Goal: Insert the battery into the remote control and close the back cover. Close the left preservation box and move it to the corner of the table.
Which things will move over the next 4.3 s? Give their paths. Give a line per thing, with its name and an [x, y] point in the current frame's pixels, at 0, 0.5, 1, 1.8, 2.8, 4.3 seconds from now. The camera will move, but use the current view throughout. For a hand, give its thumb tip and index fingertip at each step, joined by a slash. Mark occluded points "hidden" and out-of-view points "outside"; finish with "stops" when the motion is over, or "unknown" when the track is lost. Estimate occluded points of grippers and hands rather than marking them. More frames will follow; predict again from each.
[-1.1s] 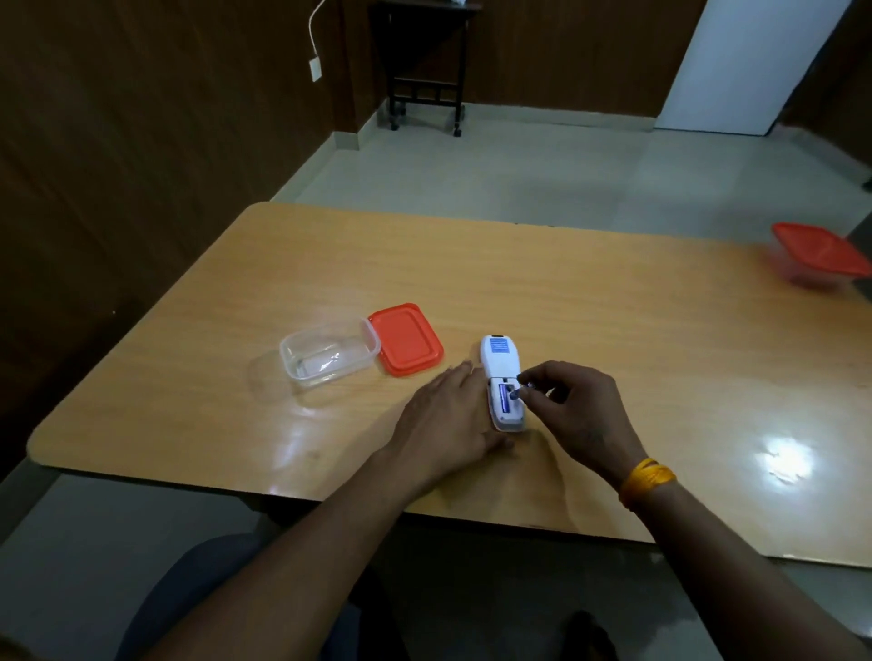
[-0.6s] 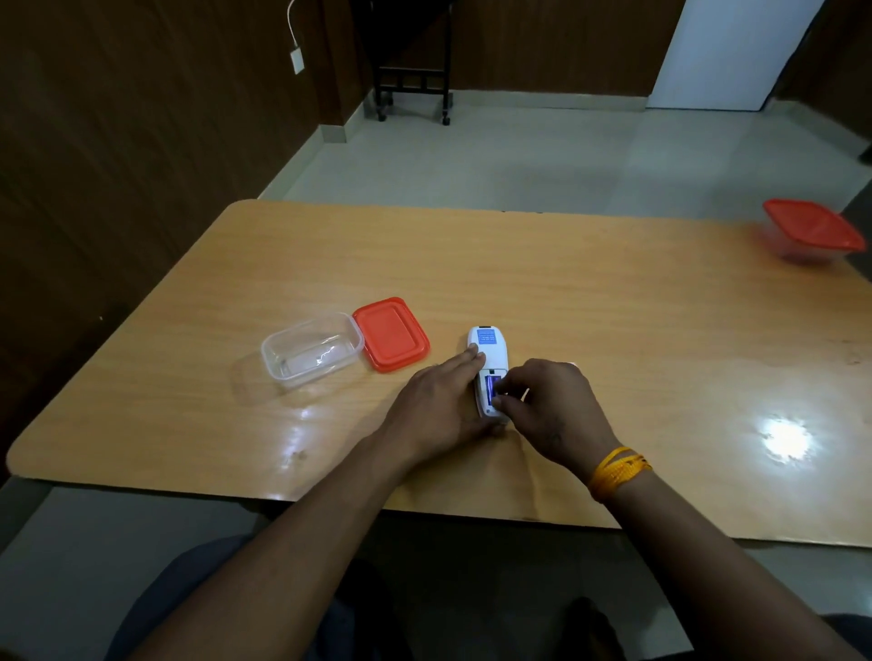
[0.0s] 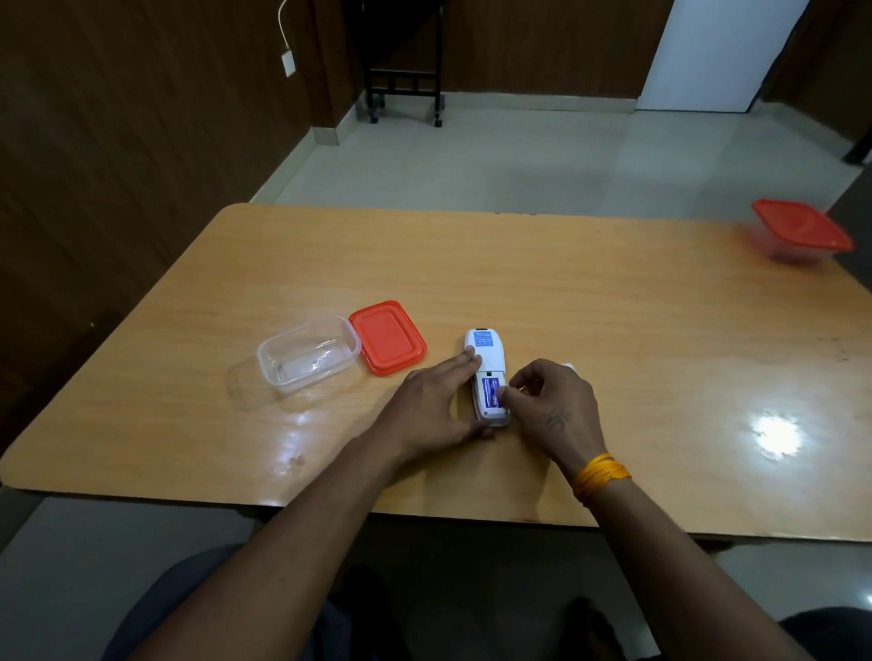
white remote control: [488, 376] [490, 377] [491, 370] [484, 369] [512, 371] [519, 376]
white battery cover: [570, 368] [560, 384] [501, 394] [489, 390] hidden hidden
red box lid: [387, 338] [387, 338] [387, 338] [387, 338] [387, 338] [341, 320]
left hand: [492, 424]/[475, 349] [488, 424]/[477, 350] [475, 414]/[476, 350] [458, 418]/[473, 353] [455, 416]/[448, 362] [275, 304]/[298, 328]
right hand: [505, 390]/[512, 388] [552, 400]/[571, 384] [483, 402]/[502, 368] [477, 401]/[494, 384] [501, 383]/[540, 382] [395, 328]/[389, 314]

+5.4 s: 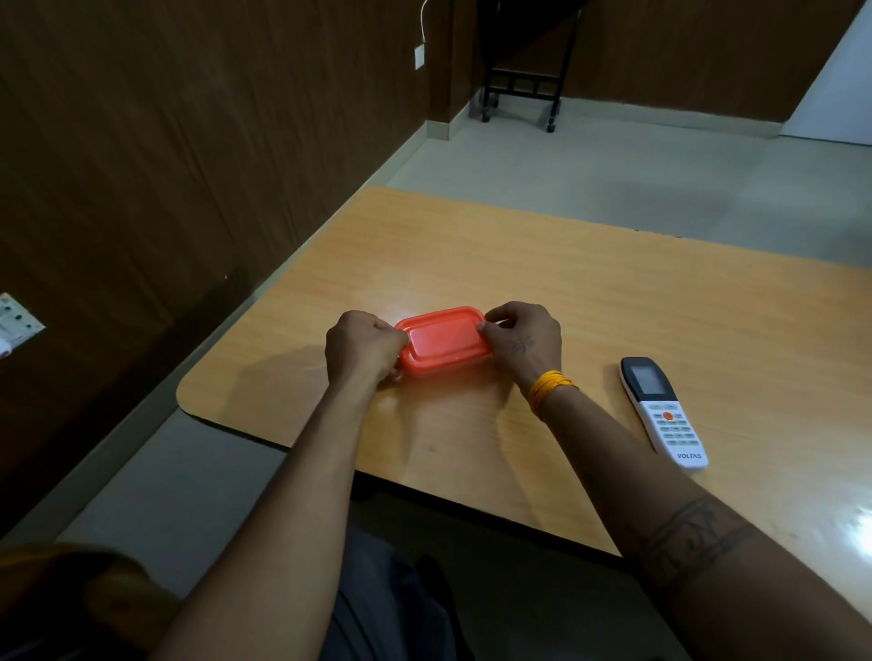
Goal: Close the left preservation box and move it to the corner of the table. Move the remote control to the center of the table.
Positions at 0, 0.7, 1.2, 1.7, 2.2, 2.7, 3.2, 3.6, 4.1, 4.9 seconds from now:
white remote control: [664, 413] [664, 413] [664, 413] [664, 413] [664, 413] [664, 413] [664, 413] [664, 413] [658, 364] [647, 339]
red box lid: [443, 339] [442, 347] [415, 338] [268, 349] [224, 354] [247, 353] stops
clear plastic box: [444, 369] [437, 393] [411, 387] [282, 388] [254, 388] [238, 377] [224, 367] stops
left hand: [400, 341]/[400, 347] [422, 297]/[421, 349] [382, 294]/[384, 321] [228, 350]/[246, 340] [181, 356]/[189, 344] [218, 316]/[230, 307] [571, 379]/[583, 382] [637, 425]/[649, 415] [637, 379]/[646, 363] [624, 341]/[625, 329]
right hand: [482, 320]/[484, 317] [484, 306]/[467, 357] [437, 298]/[436, 329] [303, 359]/[303, 367] [260, 353]/[262, 365] [342, 334]/[335, 346] [648, 393]/[627, 404] [714, 427]/[704, 436] [680, 378]/[670, 387] [669, 342]/[661, 347]

